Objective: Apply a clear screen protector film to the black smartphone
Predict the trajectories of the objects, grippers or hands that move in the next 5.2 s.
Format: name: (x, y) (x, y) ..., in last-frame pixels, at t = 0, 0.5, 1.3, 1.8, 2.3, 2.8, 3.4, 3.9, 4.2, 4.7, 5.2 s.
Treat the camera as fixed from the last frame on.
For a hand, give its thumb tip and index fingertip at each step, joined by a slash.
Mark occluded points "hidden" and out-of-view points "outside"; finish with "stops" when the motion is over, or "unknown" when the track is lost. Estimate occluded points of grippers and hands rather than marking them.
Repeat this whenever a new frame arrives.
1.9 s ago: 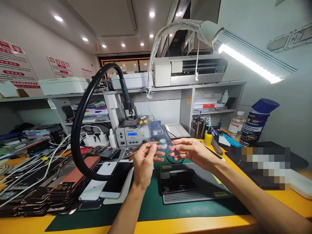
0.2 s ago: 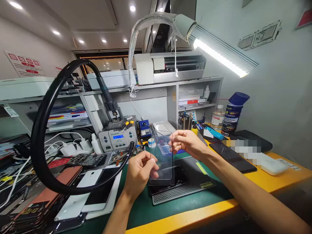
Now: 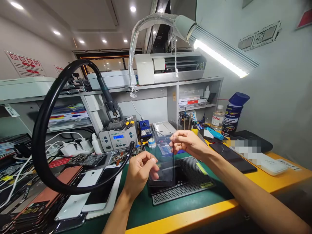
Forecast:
clear screen protector: (162, 161) (161, 168) (160, 168) (156, 163) (151, 160) (151, 159) (153, 160) (156, 160) (173, 133) (180, 127) (186, 123)
clear backing film: (162, 161) (159, 169) (156, 169) (156, 162) (152, 159) (151, 159) (151, 160) (152, 160) (143, 156) (165, 122) (166, 125)
left hand: (157, 159)/(156, 165) (159, 157)/(160, 157) (157, 156)/(158, 157) (153, 151)/(154, 151) (148, 148)/(149, 147) (147, 148)/(148, 147) (141, 144)/(156, 144) (147, 146)/(153, 149) (142, 145)/(144, 143) (166, 111)/(165, 114) unknown
right hand: (171, 140)/(174, 142) (172, 147)/(171, 149) (169, 148)/(167, 144) (163, 151)/(162, 151) (162, 155)/(159, 155) (156, 157)/(159, 160) (160, 156)/(162, 160) (164, 151)/(165, 152) (183, 128)/(184, 128) unknown

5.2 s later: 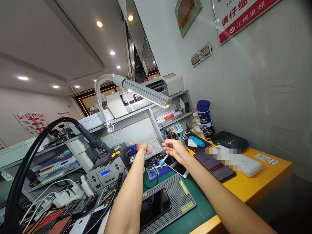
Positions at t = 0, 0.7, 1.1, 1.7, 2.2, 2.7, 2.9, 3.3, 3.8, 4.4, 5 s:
clear screen protector: (159, 143) (159, 146) (154, 149) (145, 188) (148, 201) (147, 205) (149, 204) (150, 206) stops
right hand: (165, 142)/(165, 142) (164, 143)/(165, 143) (160, 147)/(159, 145) (150, 179)/(147, 181) (147, 189)/(147, 192) (150, 190)/(151, 192) (153, 190)/(157, 192) (153, 193)/(156, 193) stops

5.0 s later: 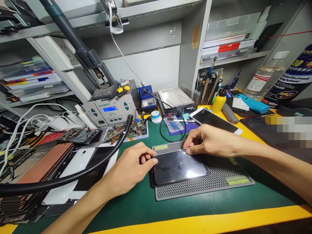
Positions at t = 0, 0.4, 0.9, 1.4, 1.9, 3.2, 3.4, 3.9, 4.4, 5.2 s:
right hand: (186, 154)/(187, 153) (186, 154)/(187, 153) (187, 154)/(187, 152) (188, 155)/(187, 153) (189, 153)/(188, 152) (188, 152)/(187, 152) (189, 152)/(187, 152) (188, 152)/(187, 152) (186, 151)/(186, 152) (192, 151)/(186, 152)

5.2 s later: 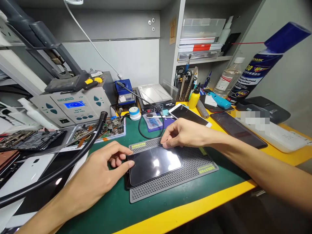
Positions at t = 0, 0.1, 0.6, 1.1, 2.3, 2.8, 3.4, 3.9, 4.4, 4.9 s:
left hand: (134, 161)/(130, 155) (134, 160)/(130, 154) (134, 160)/(131, 156) (134, 160)/(132, 156) (135, 160)/(131, 157) (135, 160)/(130, 157) (135, 159)/(131, 153) (129, 157)/(133, 157) (128, 185)/(152, 165) (125, 172)/(143, 154)
right hand: (168, 147)/(163, 148) (168, 147)/(163, 148) (166, 147)/(164, 147) (165, 148)/(164, 148) (167, 144)/(163, 145) (174, 132)/(174, 133) (172, 132)/(172, 133) (175, 164)/(163, 136) (162, 169)/(156, 135) (160, 148)/(161, 139)

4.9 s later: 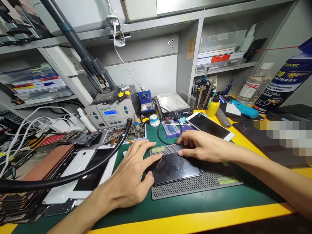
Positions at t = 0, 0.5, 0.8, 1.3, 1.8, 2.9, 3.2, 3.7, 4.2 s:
left hand: (147, 171)/(163, 157) (149, 182)/(170, 163) (150, 180)/(170, 166) (144, 170)/(158, 164) (144, 168)/(156, 164) (160, 189)/(180, 171) (161, 173)/(171, 157) (155, 172)/(166, 158) (155, 169)/(164, 154)
right hand: (179, 153)/(179, 146) (177, 157)/(178, 145) (176, 153)/(177, 146) (186, 151)/(185, 151) (186, 155)/(184, 149) (181, 149)/(182, 149) (180, 150)/(181, 149) (172, 153)/(180, 153) (173, 148)/(181, 151)

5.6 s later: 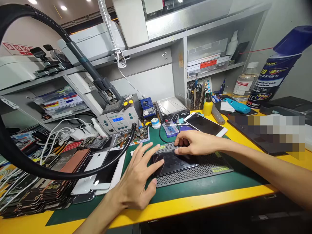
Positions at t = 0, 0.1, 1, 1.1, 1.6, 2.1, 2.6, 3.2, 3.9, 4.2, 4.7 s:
clear screen protector: (175, 161) (174, 161) (175, 162) (175, 162) (179, 159) (180, 158) stops
left hand: (150, 181)/(165, 163) (150, 186)/(167, 168) (159, 191)/(175, 170) (162, 190)/(177, 169) (178, 188)/(191, 167) (181, 180)/(192, 161) (182, 173)/(194, 162) (181, 163)/(185, 148) (189, 175)/(195, 160) (190, 180)/(197, 165) (186, 162)/(189, 149)
right hand: (175, 152)/(176, 147) (175, 152)/(177, 148) (176, 151)/(176, 147) (176, 151)/(176, 148) (180, 144)/(179, 147) (180, 136)/(180, 142) (181, 136)/(182, 142) (181, 135)/(178, 139) stops

